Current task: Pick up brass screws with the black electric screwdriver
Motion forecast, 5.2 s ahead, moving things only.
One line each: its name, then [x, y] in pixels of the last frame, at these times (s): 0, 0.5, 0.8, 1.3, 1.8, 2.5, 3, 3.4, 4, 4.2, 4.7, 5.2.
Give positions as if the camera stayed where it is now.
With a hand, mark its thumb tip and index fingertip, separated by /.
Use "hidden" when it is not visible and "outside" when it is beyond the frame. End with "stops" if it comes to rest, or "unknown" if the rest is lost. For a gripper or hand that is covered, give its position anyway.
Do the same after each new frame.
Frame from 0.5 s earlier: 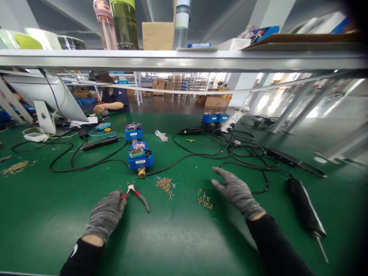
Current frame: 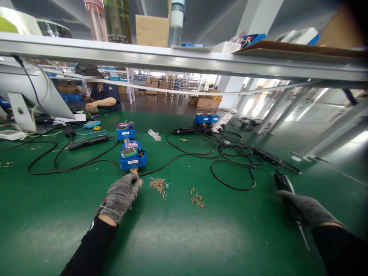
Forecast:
black electric screwdriver: [255, 185] [231, 172] [219, 165] [209, 168] [211, 167] [209, 168] [214, 167] [214, 168] [207, 169] [208, 169] [208, 169] [213, 168]
left hand: [139, 180]/[137, 181] [138, 166]/[136, 169] [133, 164]/[132, 167] [135, 165]/[134, 168] [137, 166]/[136, 169] [138, 166]/[137, 170] [162, 187]/[160, 176] [162, 183]/[161, 186] [153, 176]/[151, 176] [158, 180]/[156, 179] [158, 179]/[156, 180] [161, 181]/[165, 190]

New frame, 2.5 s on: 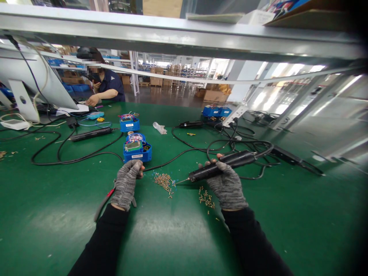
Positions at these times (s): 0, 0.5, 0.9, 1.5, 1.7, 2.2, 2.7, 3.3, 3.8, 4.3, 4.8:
left hand: [143, 162]/[142, 165] [169, 185]/[167, 173] [169, 181]/[168, 183] [159, 173]/[157, 172] [165, 178]/[162, 176] [165, 177]/[162, 176] [168, 179]/[172, 188] [153, 169]/[153, 172] [153, 168]/[152, 171] [158, 171]/[158, 175] [166, 180]/[165, 184]
right hand: [218, 163]/[221, 157] [228, 163]/[232, 156] [226, 163]/[229, 156] [216, 164]/[218, 157] [219, 164]/[222, 156] [216, 164]/[220, 158] [223, 165]/[222, 155] [218, 165]/[221, 157] [215, 167]/[218, 158] [220, 167]/[221, 157] [225, 166]/[227, 156]

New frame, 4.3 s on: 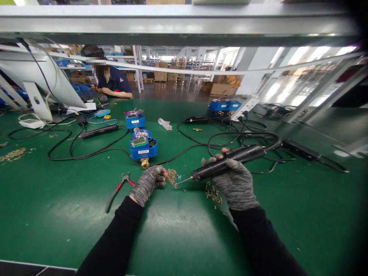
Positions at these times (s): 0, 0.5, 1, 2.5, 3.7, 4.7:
black electric screwdriver: [228, 163] [234, 162] [230, 163] [227, 164] [215, 166] [216, 166]
left hand: [164, 167]/[164, 170] [172, 175]/[172, 179] [158, 163]/[158, 167] [159, 168]/[161, 170] [157, 164]/[158, 168] [154, 163]/[156, 166]
right hand: [227, 162]/[229, 152] [233, 161]/[236, 151] [228, 160]/[231, 152] [224, 160]/[226, 153] [214, 163]/[215, 155] [214, 164]/[215, 154]

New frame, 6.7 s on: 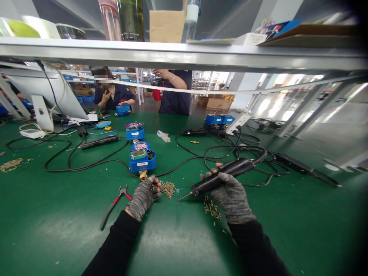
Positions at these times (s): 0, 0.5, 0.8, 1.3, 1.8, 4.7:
left hand: [155, 177]/[156, 181] [171, 185]/[176, 196] [174, 190]/[174, 200] [157, 175]/[158, 181] [147, 171]/[151, 177] [146, 170]/[148, 175]
right hand: [219, 174]/[220, 166] [228, 172]/[224, 164] [227, 172]/[223, 164] [229, 170]/[230, 164] [223, 170]/[223, 165] unknown

